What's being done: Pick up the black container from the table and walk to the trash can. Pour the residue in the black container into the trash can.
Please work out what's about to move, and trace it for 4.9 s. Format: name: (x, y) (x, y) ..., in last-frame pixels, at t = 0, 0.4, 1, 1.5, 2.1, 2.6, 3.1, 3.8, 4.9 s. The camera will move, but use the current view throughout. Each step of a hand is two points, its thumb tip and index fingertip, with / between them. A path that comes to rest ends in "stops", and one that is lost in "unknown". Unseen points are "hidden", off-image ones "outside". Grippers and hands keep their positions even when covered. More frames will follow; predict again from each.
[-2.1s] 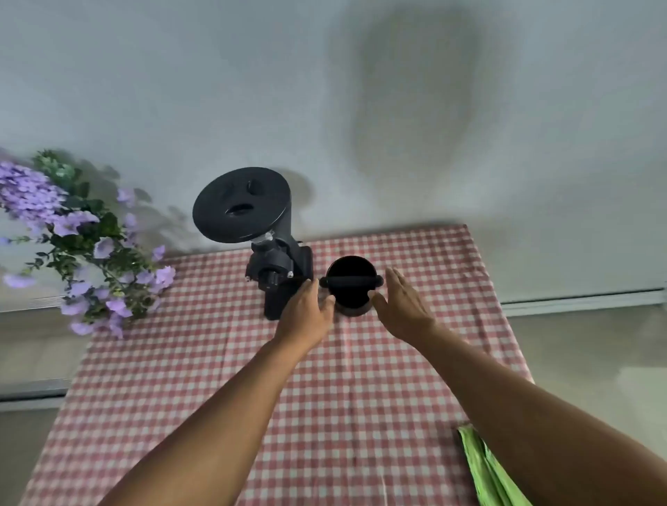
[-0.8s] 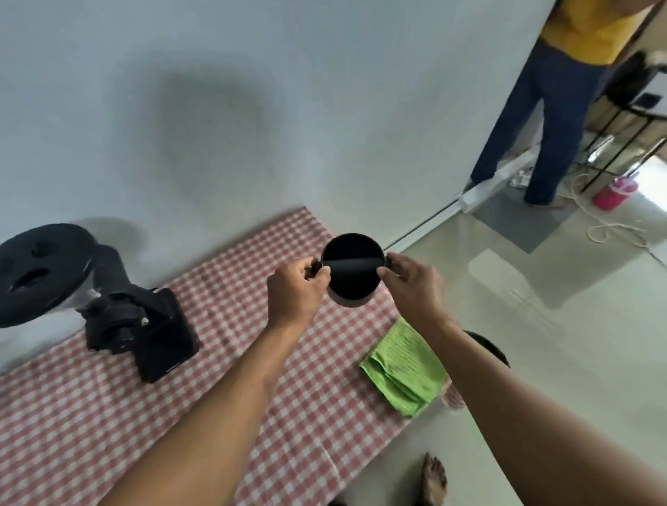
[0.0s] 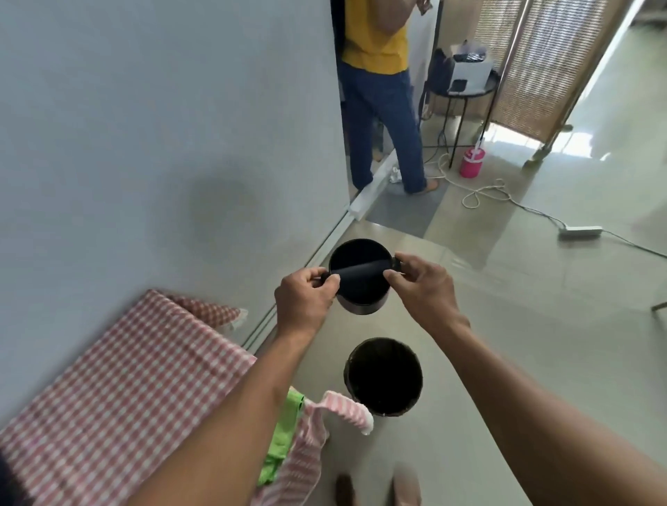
black container with crossbar: (361, 275) (382, 274) (394, 304) (396, 350) (382, 371) (383, 362) (395, 354) (401, 350) (407, 350)
left hand: (340, 276)/(333, 275) (361, 271)/(358, 272) (380, 309)/(384, 304) (389, 348)/(379, 346) (380, 372)/(375, 373) (396, 367)/(371, 355) (403, 370)/(379, 344) (406, 366)/(385, 339) (409, 365)/(390, 339)
right hand: (388, 273)/(392, 256) (407, 270)/(410, 255) (412, 302)/(407, 296) (413, 345)/(411, 344) (419, 384)/(418, 384) (427, 372)/(427, 371) (431, 367)/(431, 367) (432, 472)/(435, 464) (419, 484)/(419, 475)

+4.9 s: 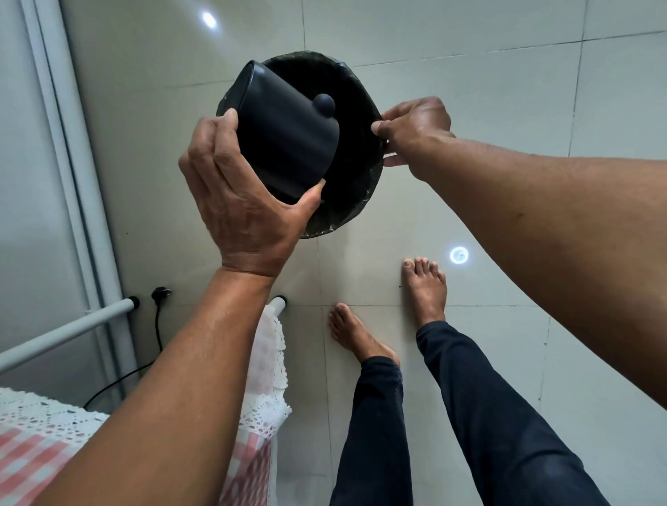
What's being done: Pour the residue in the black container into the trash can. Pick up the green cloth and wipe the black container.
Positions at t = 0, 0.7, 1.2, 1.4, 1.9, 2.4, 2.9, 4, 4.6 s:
black container with crossbar: (283, 129) (284, 138) (262, 154) (267, 147) (205, 118) hidden hidden hidden hidden
left hand: (312, 168)/(217, 130) (314, 175)/(219, 137) (271, 143)/(255, 163) (250, 142)/(248, 167) (143, 122)/(190, 133) unknown
right hand: (419, 282)/(415, 272) (420, 278)/(418, 264) (441, 248)/(439, 237) (436, 256)/(434, 244) (280, 72)/(276, 69) unknown

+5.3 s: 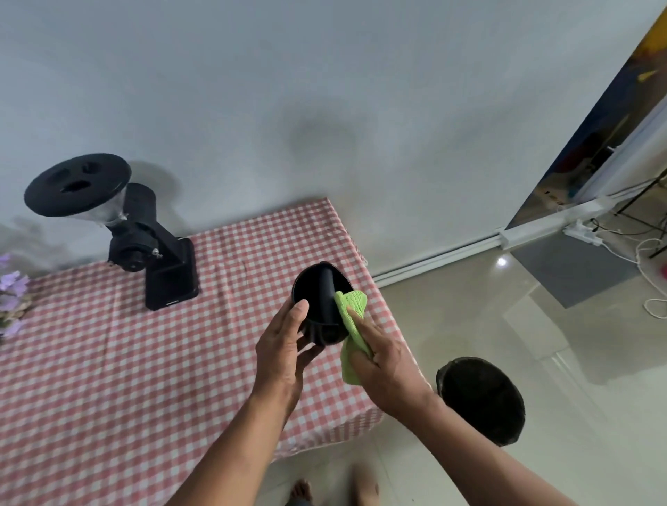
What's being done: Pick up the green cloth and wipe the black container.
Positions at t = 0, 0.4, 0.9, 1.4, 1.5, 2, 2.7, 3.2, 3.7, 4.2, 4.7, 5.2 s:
black container with crossbar: (322, 303) (321, 291) (315, 288) (314, 283) (311, 287) (329, 282) (305, 270) (328, 297) (323, 287) (323, 295) (306, 284) (310, 294)
green cloth: (353, 329) (353, 306) (348, 304) (351, 286) (357, 294) (367, 280) (358, 254) (321, 245) (356, 264) (331, 255) (342, 274) (332, 275)
left hand: (309, 308)/(307, 298) (305, 297)/(302, 287) (300, 289)/(298, 285) (290, 284)/(299, 284) (285, 282)/(297, 284) (308, 280)/(314, 266) (300, 288)/(294, 267) (305, 300)/(311, 282) (297, 293)/(305, 281) (290, 292)/(294, 282) (284, 297)/(284, 271) (278, 302)/(285, 294)
right hand: (349, 340)/(342, 302) (349, 328)/(342, 296) (346, 319)/(336, 289) (353, 290)/(341, 277) (360, 281)/(343, 275) (354, 279)/(354, 253) (364, 254)/(353, 235) (344, 249)/(325, 239) (358, 269)/(346, 246) (344, 271)/(327, 248) (345, 280)/(331, 257) (336, 280)/(325, 255)

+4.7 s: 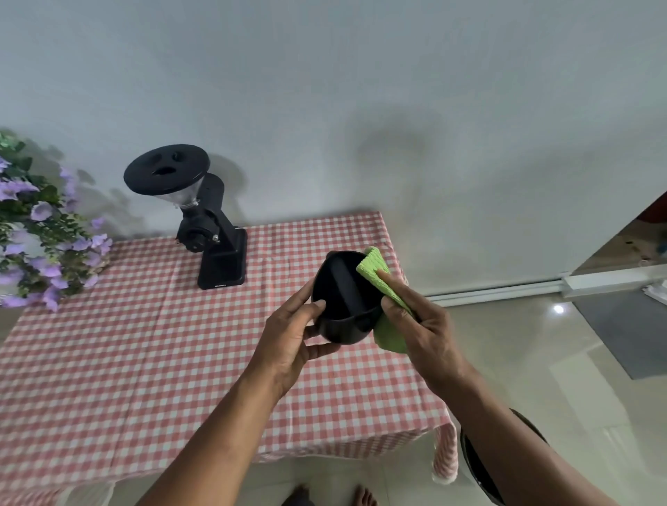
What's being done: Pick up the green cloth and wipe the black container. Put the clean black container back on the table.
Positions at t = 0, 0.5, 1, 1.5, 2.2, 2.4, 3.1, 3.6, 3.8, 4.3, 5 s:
black container with crossbar: (347, 296) (349, 307) (334, 301) (343, 310) (330, 324) (326, 332) (335, 332) (332, 308) (336, 303) (314, 300) (195, 292)
green cloth: (385, 294) (374, 293) (368, 303) (382, 332) (389, 367) (381, 377) (386, 384) stops
left hand: (323, 305)/(328, 279) (318, 308)/(325, 301) (310, 308)/(320, 288) (322, 317)/(327, 302) (310, 332)/(317, 323) (306, 340)/(312, 333) (312, 339)/(319, 327) (312, 318)/(313, 309) (299, 295)/(311, 306) (269, 277)/(284, 285) (159, 291)/(167, 291)
right hand: (386, 300)/(377, 275) (378, 299)/(371, 272) (373, 303)/(364, 277) (385, 319)/(376, 296) (399, 346)/(391, 349) (402, 369)/(404, 365) (386, 339)/(385, 339) (359, 308)/(354, 287) (367, 297)/(351, 288) (344, 271)/(328, 280) (232, 295)/(226, 284)

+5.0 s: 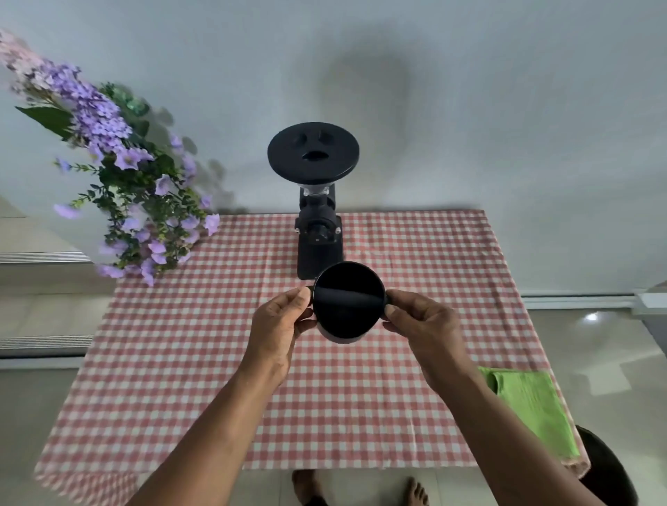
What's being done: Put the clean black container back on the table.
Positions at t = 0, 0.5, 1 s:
black container with crossbar: (348, 300) (318, 293) (319, 285)
left hand: (306, 294)/(317, 296) (284, 292)/(285, 288) (290, 285)/(288, 281)
right hand: (391, 308)/(385, 296) (349, 294)/(349, 287) (347, 286)/(349, 279)

